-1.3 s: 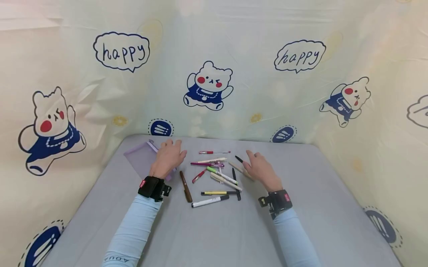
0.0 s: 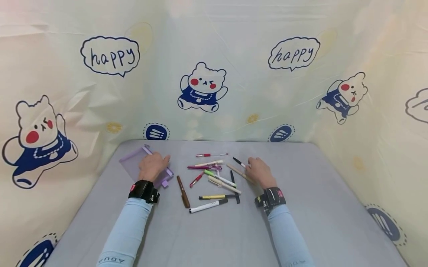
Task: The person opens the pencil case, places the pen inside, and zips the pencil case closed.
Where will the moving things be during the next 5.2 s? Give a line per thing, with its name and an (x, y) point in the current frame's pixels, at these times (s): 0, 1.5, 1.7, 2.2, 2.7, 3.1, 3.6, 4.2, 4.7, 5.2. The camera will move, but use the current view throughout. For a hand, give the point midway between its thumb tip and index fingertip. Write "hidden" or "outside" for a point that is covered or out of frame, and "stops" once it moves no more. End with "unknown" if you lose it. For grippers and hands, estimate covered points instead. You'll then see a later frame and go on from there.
purple mesh pencil case: (139, 163) (146, 163) (148, 163) (155, 166) (158, 167) stops
white marker with black cap: (241, 164) (244, 165) (245, 164) (246, 164) (247, 162) (242, 157) (227, 157) (199, 159) (180, 163) (170, 168)
left hand: (157, 162) (153, 171) (152, 171) (152, 170) (153, 173) stops
right hand: (242, 167) (245, 172) (245, 173) (245, 173) (243, 171) (237, 164) (221, 163) (192, 164) (173, 169) (165, 173)

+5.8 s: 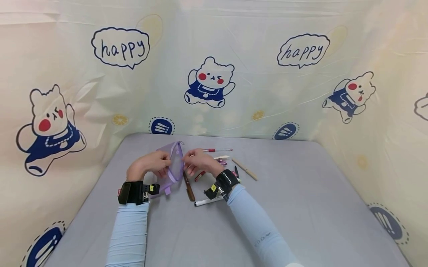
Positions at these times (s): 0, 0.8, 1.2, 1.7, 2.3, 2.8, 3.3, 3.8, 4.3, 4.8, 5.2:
tan wooden pen: (244, 169) (244, 169) (244, 169) (244, 169) (245, 170) (245, 169) (244, 167) (232, 157) (208, 160) (190, 166) (183, 168)
right hand: (176, 162) (202, 154) (226, 153) (235, 160) (238, 168) (238, 169) (236, 165) (225, 155) (201, 156) (184, 163) (177, 165)

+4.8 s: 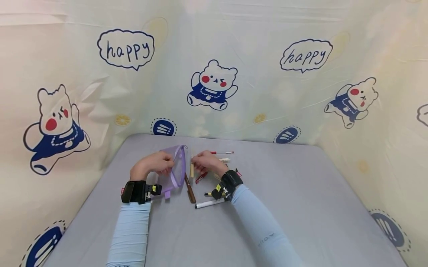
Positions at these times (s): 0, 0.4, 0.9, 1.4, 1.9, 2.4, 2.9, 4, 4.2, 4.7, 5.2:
cream white pen: (226, 180) (226, 180) (226, 180) (226, 180) (226, 180) (226, 180) (226, 180) (226, 180) (226, 180) (216, 181) (216, 178)
right hand: (186, 164) (178, 166) (175, 165) (183, 160) (192, 161) (202, 165) (212, 171) (218, 180) stops

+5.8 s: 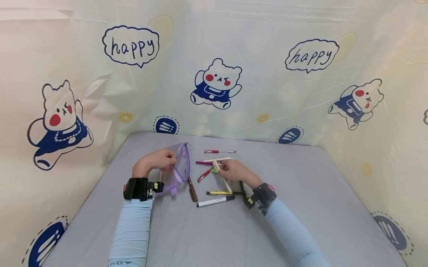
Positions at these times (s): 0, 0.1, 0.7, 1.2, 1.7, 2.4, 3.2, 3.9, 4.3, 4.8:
cream white pen: (223, 177) (220, 174) (213, 165) (205, 164) (192, 162) (185, 162) hidden hidden hidden hidden
right hand: (213, 173) (211, 172) (204, 163) (195, 162) (184, 161) (180, 160) (189, 162) (207, 167) (214, 171) (218, 175)

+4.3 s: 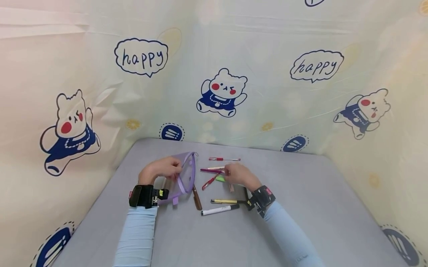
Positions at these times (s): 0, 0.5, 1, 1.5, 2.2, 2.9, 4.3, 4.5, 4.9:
white pen with green cap: (221, 179) (224, 180) (225, 179) (223, 174) (213, 171) (198, 170) hidden hidden hidden
right hand: (219, 178) (222, 182) (222, 182) (214, 172) (205, 167) (191, 168) (195, 165) (198, 166) (206, 171)

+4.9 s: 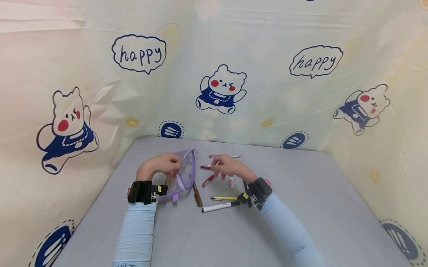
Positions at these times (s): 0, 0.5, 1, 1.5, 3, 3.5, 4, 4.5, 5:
yellow and black pen: (227, 198) (227, 198) (227, 198) (227, 197) (225, 188) (218, 179) (210, 174) (198, 171) (188, 175)
right hand: (205, 169) (212, 180) (219, 192) (221, 197) (217, 188) (212, 178) (203, 173) (192, 170) (186, 168)

